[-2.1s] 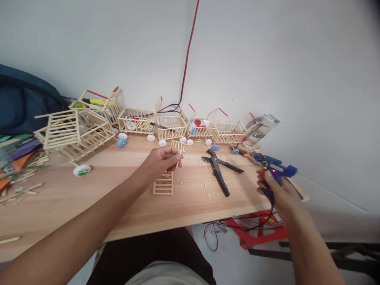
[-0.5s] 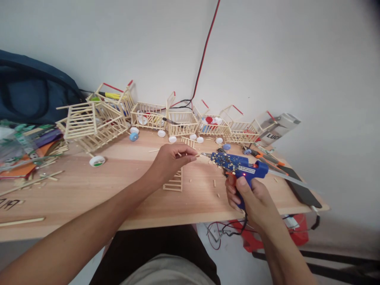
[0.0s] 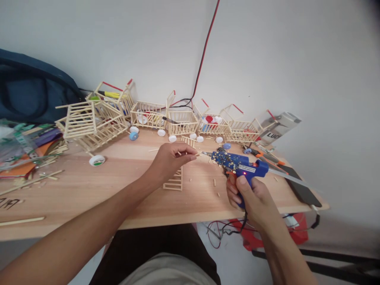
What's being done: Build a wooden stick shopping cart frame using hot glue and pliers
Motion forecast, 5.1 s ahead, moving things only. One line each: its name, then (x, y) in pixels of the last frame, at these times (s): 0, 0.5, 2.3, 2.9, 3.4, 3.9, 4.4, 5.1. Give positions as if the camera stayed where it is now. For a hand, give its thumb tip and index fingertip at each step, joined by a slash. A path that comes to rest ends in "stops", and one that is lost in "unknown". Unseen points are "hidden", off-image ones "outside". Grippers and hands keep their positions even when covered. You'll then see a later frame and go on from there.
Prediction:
blue hot glue gun: (239, 167) (239, 167) (269, 167) (271, 182) stops
ladder-shaped wooden stick panel: (174, 178) (174, 178) (174, 178) (174, 178) (174, 178) (174, 178) (174, 178) (172, 169)
short wooden stick: (197, 154) (196, 154) (187, 138) (189, 141) (188, 142) (184, 140) (187, 147) (180, 155)
left hand: (196, 157)/(197, 156) (196, 156)/(197, 156) (190, 143)/(187, 139) (192, 147)/(187, 143) (191, 145)/(186, 143) (183, 139)/(179, 139) (168, 158)/(163, 161) (170, 155)/(172, 154)
right hand: (235, 176)/(236, 191) (235, 176)/(237, 192) (270, 175)/(274, 161) (274, 189)/(279, 176) (195, 149)/(191, 145) (185, 144)/(186, 145) (190, 150)/(190, 152) (186, 155)/(186, 157)

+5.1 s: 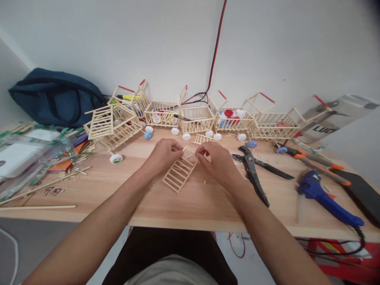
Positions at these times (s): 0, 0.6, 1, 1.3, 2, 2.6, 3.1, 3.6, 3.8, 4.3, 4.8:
left hand: (182, 154)/(185, 154) (188, 152)/(184, 150) (188, 151)/(185, 150) (187, 151)/(184, 150) (188, 152)/(184, 151) (187, 152)/(184, 151) (192, 151)/(188, 155) (190, 150)/(187, 154) stops
right hand: (199, 155)/(199, 157) (200, 152)/(201, 155) (200, 152)/(200, 154) (200, 151)/(200, 154) (198, 152)/(198, 155) (196, 154)/(196, 157) (195, 152)/(195, 156) (195, 148)/(194, 155) (201, 145)/(196, 150) (196, 155)/(194, 154) (194, 157)/(196, 158)

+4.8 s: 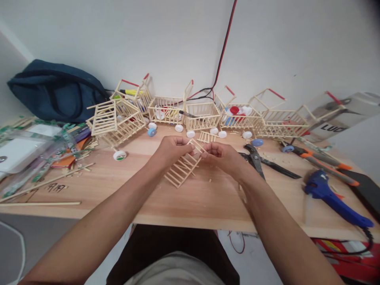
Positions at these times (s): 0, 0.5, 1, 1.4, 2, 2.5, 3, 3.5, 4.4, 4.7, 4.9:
ladder-shaped wooden stick panel: (184, 165) (187, 158) (190, 155) (190, 154) (188, 155) (187, 156) stops
left hand: (195, 148)/(193, 152) (186, 144)/(180, 155) (183, 122)/(171, 147) (182, 127)/(168, 140) (176, 119)/(164, 137) (182, 135)/(175, 136) (192, 144)/(188, 150) (192, 146)/(188, 150) (189, 142)/(184, 148) (190, 141)/(186, 147) (193, 142)/(188, 147)
right hand: (200, 155)/(201, 155) (204, 152)/(207, 153) (206, 151)/(210, 151) (206, 149)/(210, 150) (205, 150)/(208, 149) (204, 152)/(208, 152) (203, 155)/(208, 155) (201, 157)/(207, 156) (207, 144)/(205, 152) (205, 147)/(204, 153) (203, 148)/(206, 154)

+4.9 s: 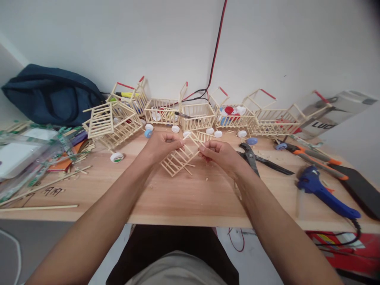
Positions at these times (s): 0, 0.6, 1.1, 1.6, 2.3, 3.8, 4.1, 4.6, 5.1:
ladder-shaped wooden stick panel: (181, 156) (182, 155) (182, 155) (181, 154) (183, 152) (188, 152) (190, 148) (190, 146) (175, 134)
left hand: (189, 143)/(184, 147) (191, 147)/(185, 147) (193, 149)/(187, 151) (192, 149)/(186, 152) (192, 143)/(186, 144) (190, 137)/(190, 143) (187, 137)/(184, 141) (187, 134)/(184, 137) (165, 125)/(167, 124)
right hand: (199, 148)/(202, 154) (199, 145)/(202, 152) (199, 144)/(202, 152) (197, 145)/(201, 152) (198, 143)/(199, 151) (196, 146)/(200, 155) (204, 137)/(197, 151) (197, 143)/(197, 151) (197, 152)/(195, 153)

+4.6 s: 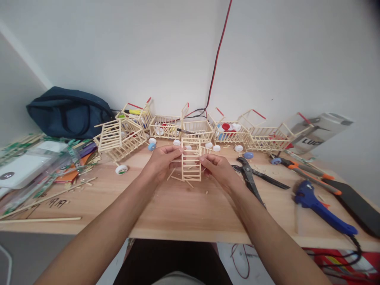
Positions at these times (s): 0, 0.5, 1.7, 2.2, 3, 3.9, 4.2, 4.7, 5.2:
ladder-shaped wooden stick panel: (191, 160) (178, 149) (191, 177) (190, 176) (187, 173) (158, 139) (160, 141) (161, 142) (179, 163)
left hand: (189, 149)/(186, 152) (170, 141)/(171, 140) (196, 164)/(191, 164) (191, 161)/(190, 165) (188, 156)/(186, 159) (148, 128)/(149, 129) (150, 129)/(152, 130) (153, 132)/(154, 133) (179, 148)/(178, 151)
right hand: (198, 157)/(198, 164) (198, 165)/(196, 166) (198, 162)/(200, 165) (197, 162)/(199, 164) (201, 160)/(201, 162) (175, 161)/(172, 161) (178, 158)/(176, 161) (194, 183)/(193, 186) (224, 148)/(224, 150)

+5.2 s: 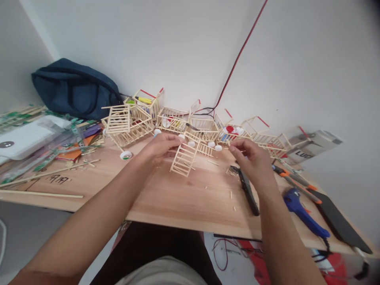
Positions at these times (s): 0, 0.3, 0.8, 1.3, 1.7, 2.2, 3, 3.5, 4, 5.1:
ladder-shaped wooden stick panel: (185, 156) (191, 166) (190, 168) (191, 171) (191, 171) (177, 140) (187, 163) (187, 165) (187, 165) (199, 141)
left hand: (187, 141)/(186, 144) (197, 151)/(194, 153) (197, 154)/(194, 156) (192, 155)/(194, 158) (193, 155)/(193, 158) (172, 127)/(173, 128) (194, 146)/(190, 149) (194, 147)/(191, 150) (194, 147)/(190, 152) (183, 136)/(184, 133)
right hand: (231, 148)/(229, 149) (207, 155)/(206, 157) (200, 155)/(200, 158) (200, 156)/(202, 160) (201, 156)/(202, 160) (194, 169)/(190, 168) (205, 147)/(204, 149) (200, 148)/(200, 150) (198, 147)/(197, 152) (204, 150)/(203, 155)

